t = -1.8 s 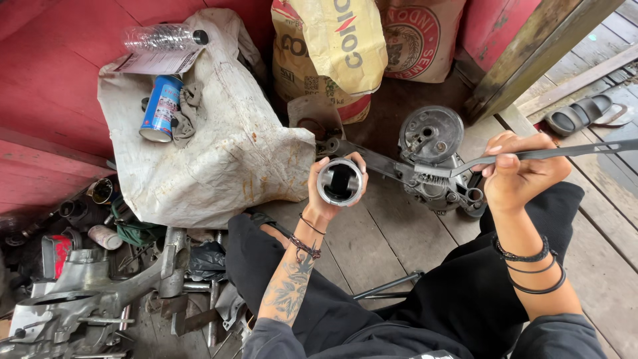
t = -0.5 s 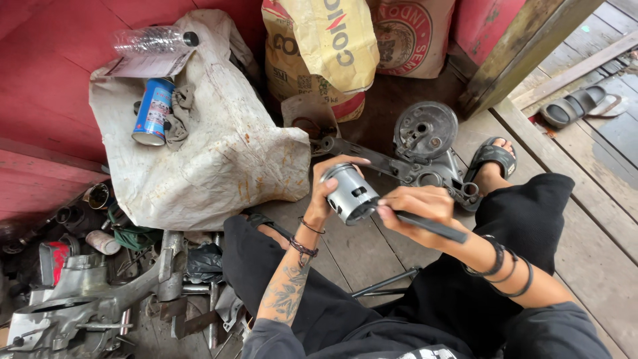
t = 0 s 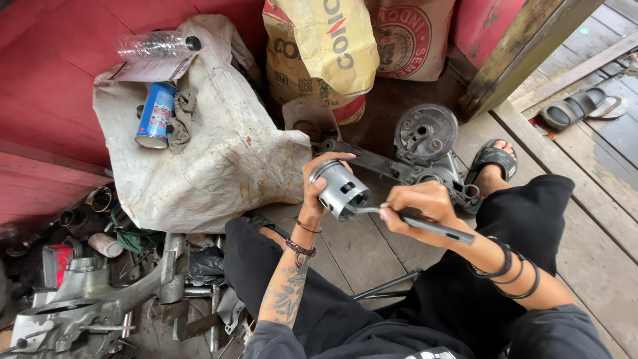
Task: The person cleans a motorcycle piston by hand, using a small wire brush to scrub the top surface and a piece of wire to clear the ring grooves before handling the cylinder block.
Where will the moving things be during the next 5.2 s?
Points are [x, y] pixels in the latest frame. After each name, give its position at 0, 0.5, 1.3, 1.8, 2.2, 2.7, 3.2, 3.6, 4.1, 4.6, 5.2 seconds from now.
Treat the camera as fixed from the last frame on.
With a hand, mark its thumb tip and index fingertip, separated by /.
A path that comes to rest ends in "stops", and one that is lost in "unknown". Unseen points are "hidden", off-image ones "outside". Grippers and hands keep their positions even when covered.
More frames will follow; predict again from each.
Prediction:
silver metal piston: [340, 189] [341, 183] [337, 182] [327, 178] [344, 183] [342, 183] [348, 184] [346, 184] [349, 182] [345, 183] [345, 189]
small dark-handled wire brush: [404, 218] [402, 207] [417, 197] [442, 187] [395, 218] [408, 211] [405, 211] [417, 204] [402, 203] [414, 194] [424, 191]
left hand: [325, 183]/[355, 158] [328, 178]/[350, 152] [321, 175]/[344, 151] [306, 167]/[328, 156] [328, 172]/[348, 157] [324, 175]/[344, 160] [328, 177]/[350, 163] [326, 175]/[348, 161] [332, 170]/[352, 159] [327, 173]/[347, 160] [326, 181]/[348, 165]
right hand: [381, 206]/[400, 221] [377, 194]/[394, 211] [394, 189]/[413, 206] [421, 193]/[418, 187] [369, 206]/[368, 209] [383, 202]/[384, 205] [377, 199]/[376, 202] [389, 193]/[389, 199] [375, 191]/[374, 197] [386, 190]/[387, 193] [398, 184]/[399, 192]

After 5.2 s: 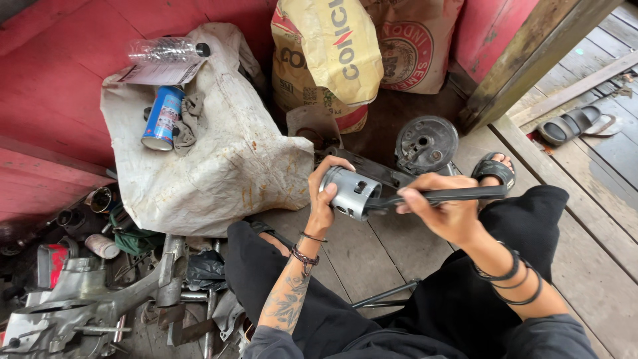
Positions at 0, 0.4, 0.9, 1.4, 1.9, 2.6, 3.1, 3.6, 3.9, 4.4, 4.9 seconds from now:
silver metal piston: [351, 193] [352, 195] [351, 199] [339, 203] [349, 205] [352, 203] [348, 201] [335, 194] [331, 191] [345, 155] [341, 151]
small dark-handled wire brush: [429, 197] [426, 209] [428, 214] [482, 207] [428, 237] [376, 237] [400, 236] [444, 201] [442, 195] [455, 152] [434, 157]
left hand: [333, 185]/[354, 170] [335, 185]/[356, 170] [332, 188]/[357, 175] [318, 189]/[348, 181] [332, 199]/[357, 181] [338, 195]/[360, 179] [330, 192]/[353, 175] [312, 183]/[344, 172] [305, 179]/[340, 168] [318, 153]/[347, 155] [314, 155]/[351, 150]
right hand: [404, 189]/[404, 197] [394, 201]/[398, 212] [397, 205]/[400, 216] [470, 197]/[455, 202] [394, 224]/[405, 235] [369, 241]/[379, 233] [386, 242]/[382, 235] [432, 181]/[392, 178] [431, 174]/[410, 190] [434, 156]/[430, 151] [452, 175]/[426, 142]

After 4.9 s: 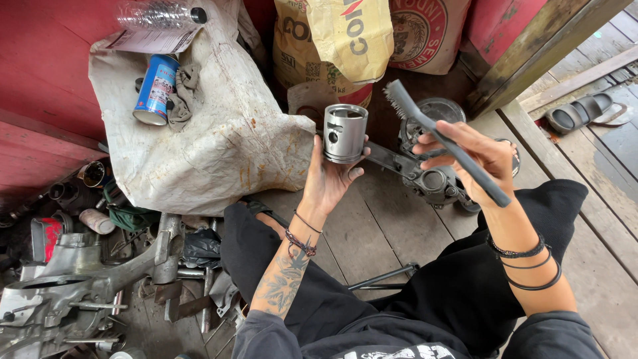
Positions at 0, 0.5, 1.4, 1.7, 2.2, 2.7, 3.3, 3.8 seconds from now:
silver metal piston: [345, 133] [352, 141] [363, 151] [370, 156] [369, 155] [362, 150] [365, 156] [388, 144]
small dark-handled wire brush: [447, 143] [411, 158] [416, 144] [421, 151] [426, 142] [416, 149] [419, 157] [441, 146]
left hand: [316, 135]/[356, 132] [348, 154]/[341, 134] [345, 145]/[361, 130] [351, 150]/[366, 134] [350, 148]/[362, 134] [358, 155]/[343, 133] [356, 149]/[347, 142] [385, 121]/[378, 109]
right hand: [465, 163]/[439, 126] [411, 175]/[408, 140] [411, 149]/[419, 145] [408, 157]/[417, 153] [415, 151]/[427, 146] [409, 155]/[418, 150] [402, 161]/[414, 157] [416, 156]/[433, 150]

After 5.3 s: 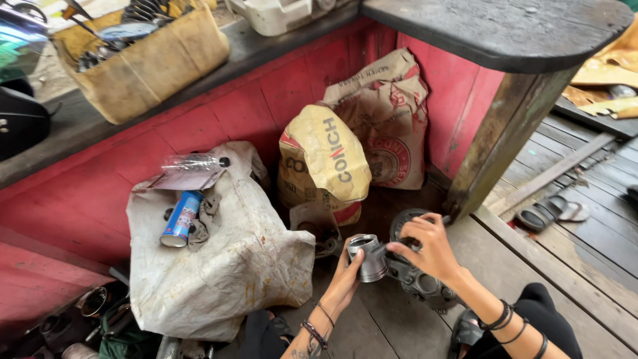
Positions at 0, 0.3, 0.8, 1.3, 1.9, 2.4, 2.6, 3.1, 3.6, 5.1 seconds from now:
small dark-handled wire brush: [409, 239] [415, 254] [421, 246] [425, 254] [428, 245] [428, 249] [422, 260] [417, 266] [421, 258] [415, 267]
left hand: [362, 248]/[366, 239] [359, 253]/[362, 243] [369, 247]/[354, 237] [363, 254]/[367, 239] [360, 245]/[371, 238] [355, 252]/[365, 240] [353, 253]/[363, 239] [351, 252]/[359, 238] [353, 256]/[362, 238] [371, 267]/[365, 242]
right hand: [388, 247]/[402, 243] [389, 263]/[404, 257] [394, 256]/[416, 254] [400, 261]/[422, 256] [399, 261]/[420, 257] [401, 258]/[423, 256] [394, 271]/[415, 266] [390, 279]/[412, 273] [400, 270]/[419, 264] [389, 281]/[408, 273]

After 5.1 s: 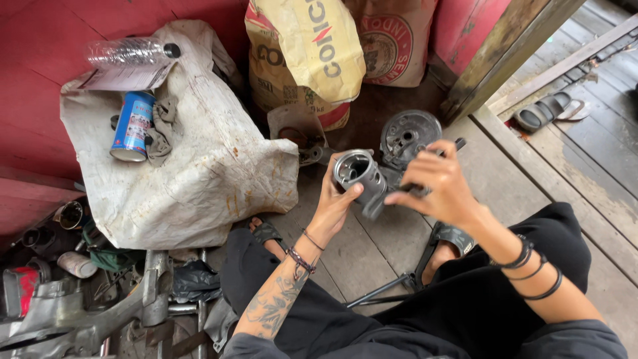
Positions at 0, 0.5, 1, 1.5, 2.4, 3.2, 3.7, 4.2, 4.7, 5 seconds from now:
small dark-handled wire brush: [415, 182] [415, 180] [428, 162] [425, 169] [422, 170] [420, 172] [413, 181] [420, 172] stops
left hand: [366, 186]/[358, 155] [359, 179]/[354, 154] [360, 163]/[346, 150] [362, 168]/[347, 151] [358, 172]/[349, 149] [349, 168]/[343, 155] [344, 175]/[344, 164] [346, 176]/[344, 163] [350, 181]/[349, 167] [363, 178]/[351, 157]
right hand: [383, 199]/[406, 189] [382, 196]/[406, 188] [399, 175]/[421, 170] [393, 181]/[416, 175] [395, 181]/[416, 175] [393, 186]/[413, 176] [386, 198]/[405, 190] [393, 186]/[414, 178] stops

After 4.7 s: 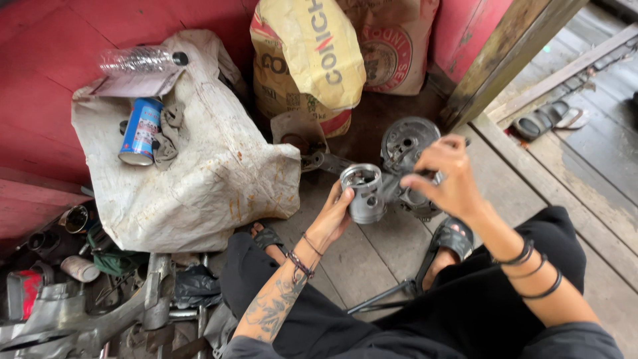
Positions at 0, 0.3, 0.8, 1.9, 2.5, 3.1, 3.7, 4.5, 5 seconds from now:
left hand: [352, 184]/[351, 171] [364, 181]/[353, 161] [367, 191]/[366, 165] [367, 189]/[368, 169] [367, 189]/[370, 168] [367, 189]/[369, 170] [365, 187]/[368, 164] [358, 187]/[365, 163] [359, 185]/[375, 174]
right hand: [398, 182]/[417, 177] [394, 184]/[413, 176] [403, 168]/[424, 166] [403, 170]/[424, 166] [401, 172]/[421, 169] [403, 172]/[421, 169] [398, 180]/[416, 174] [401, 179]/[416, 172] [404, 175]/[421, 171]

